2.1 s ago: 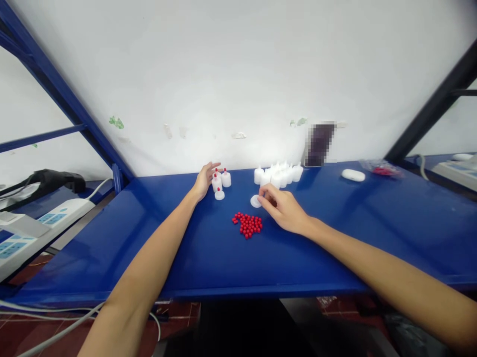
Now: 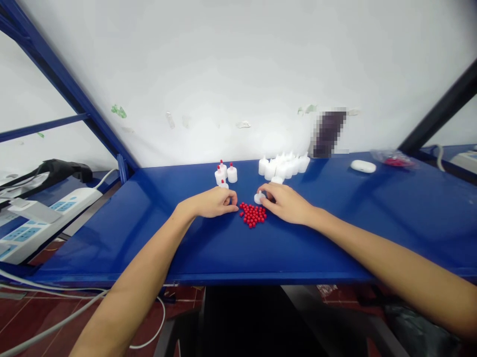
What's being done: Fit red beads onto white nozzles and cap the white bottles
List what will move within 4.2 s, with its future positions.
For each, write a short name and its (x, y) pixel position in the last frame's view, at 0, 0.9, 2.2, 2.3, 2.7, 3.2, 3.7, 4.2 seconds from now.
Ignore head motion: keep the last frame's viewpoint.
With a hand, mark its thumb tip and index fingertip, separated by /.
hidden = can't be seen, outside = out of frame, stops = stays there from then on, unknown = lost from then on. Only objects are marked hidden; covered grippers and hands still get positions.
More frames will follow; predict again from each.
white plastic nozzle: (259, 197) (258, 196) (255, 203) (255, 203) (257, 215) (260, 204) (221, 179) (224, 183)
red bead: hidden (247, 186) (256, 191) (255, 192) (256, 203) (258, 193) (219, 169) (222, 177)
left hand: (239, 210)/(233, 211) (248, 182)/(246, 190) (255, 206)/(253, 196) (254, 207)/(252, 198) (253, 219)/(253, 212) (259, 211)/(257, 199) (219, 171)/(217, 173) (220, 174)/(221, 170)
right hand: (262, 198)/(259, 196) (258, 201)/(255, 194) (254, 210)/(250, 184) (255, 212)/(249, 186) (259, 220)/(245, 192) (263, 208)/(250, 189) (263, 194)/(260, 194) (272, 186)/(268, 188)

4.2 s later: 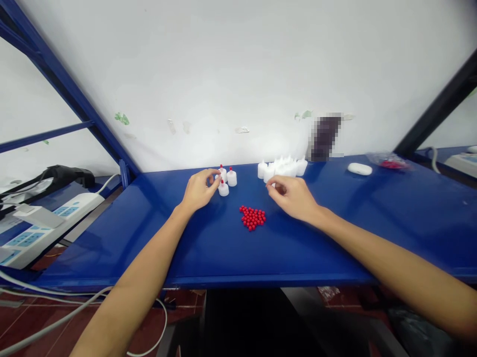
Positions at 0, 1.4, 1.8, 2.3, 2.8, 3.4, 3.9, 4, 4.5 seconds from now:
white plastic nozzle: hidden (278, 181) (264, 180) (261, 197) (264, 196) (261, 201) (254, 200) (255, 202) (261, 206)
red bead: hidden (243, 219) (251, 196) (252, 189) (254, 192) (257, 190) (254, 188) (255, 191) (261, 195)
left hand: (220, 178)/(221, 174) (243, 222)/(242, 223) (252, 199)/(248, 198) (250, 193)/(251, 190) (252, 197)/(255, 192) (259, 210)/(259, 190) (249, 203)/(255, 190) (250, 206)/(256, 193) (256, 210)/(262, 202)
right hand: (271, 189)/(267, 191) (280, 179)/(277, 176) (273, 179)/(270, 178) (259, 193)/(259, 195) (257, 197)/(257, 199) (256, 195)/(262, 189) (259, 208)/(254, 189) (259, 209)/(253, 188) (264, 211)/(253, 193)

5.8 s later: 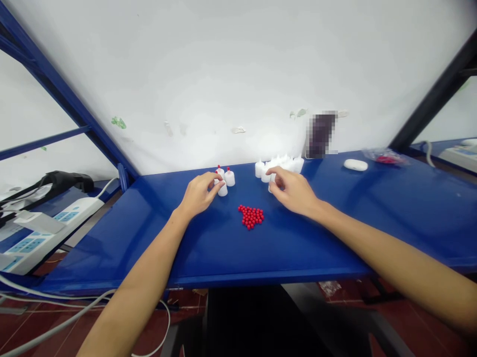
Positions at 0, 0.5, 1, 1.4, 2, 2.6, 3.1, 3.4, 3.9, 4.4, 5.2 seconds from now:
white plastic nozzle: (272, 184) (273, 185) (262, 199) (258, 199) (258, 195) (258, 198) (258, 199) (258, 197) (258, 195) (258, 201) (258, 196)
red bead: hidden hidden (239, 208) (240, 208) (236, 197) (248, 194) hidden hidden hidden (242, 188) (255, 187)
left hand: (223, 184)/(222, 181) (238, 194)/(242, 196) (238, 208)/(232, 209) (240, 211)/(238, 209) (235, 200)/(234, 201) (248, 195)/(248, 196) (258, 209)/(254, 197) (257, 210)/(257, 196) (233, 220)/(229, 214) (244, 191)/(243, 187) (256, 204)/(257, 187)
right hand: (272, 184)/(266, 177) (273, 186)/(269, 176) (266, 192)/(261, 192) (261, 198)/(257, 191) (259, 198)/(254, 194) (253, 204)/(253, 200) (251, 204)/(260, 198) (252, 200)/(259, 196) (255, 195)/(258, 192) (252, 207)/(256, 199) (255, 196)/(264, 198)

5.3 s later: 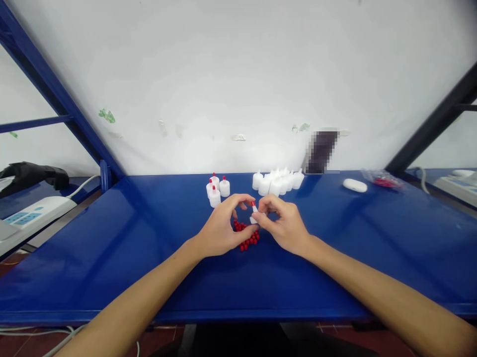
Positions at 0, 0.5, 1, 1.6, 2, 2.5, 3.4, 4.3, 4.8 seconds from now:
white plastic nozzle: (255, 215) (253, 217) (253, 216) (254, 213) (227, 205) (228, 210) (229, 213) (226, 202) (225, 201)
red bead: (253, 203) (252, 207) (253, 206) (254, 203) (222, 196) (226, 203) (226, 205) (225, 196) (225, 197)
left hand: (253, 226)/(256, 202) (252, 222)/(256, 213) (255, 217)/(260, 210) (259, 216)/(260, 206) (229, 215)/(222, 197) (229, 216)/(228, 196) (236, 208)/(220, 217) (229, 212)/(232, 209) (230, 222)/(234, 222)
right hand: (253, 214)/(261, 214) (259, 223)/(253, 205) (259, 220)/(257, 208) (258, 218)/(256, 210) (272, 200)/(269, 197) (271, 201)/(268, 199) (269, 204)/(269, 200) (266, 208)/(266, 203) (261, 205)/(270, 213)

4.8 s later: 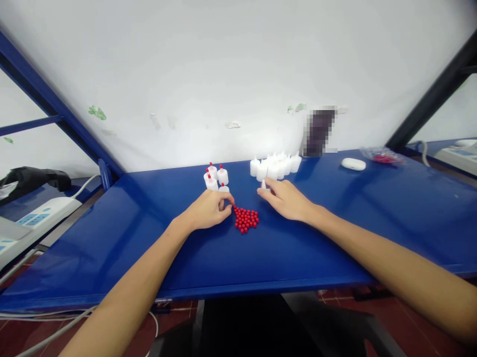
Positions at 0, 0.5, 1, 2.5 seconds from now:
white plastic nozzle: (263, 188) (261, 194) (253, 200) (248, 205)
red bead: (235, 207) (235, 207) (244, 193) (240, 193)
left hand: (229, 209)/(233, 209) (232, 209)/(236, 210) (246, 196)/(246, 195) (246, 207)/(244, 203)
right hand: (258, 190)/(268, 197) (252, 199)/(266, 202) (249, 209)/(255, 201) (251, 208)/(250, 211)

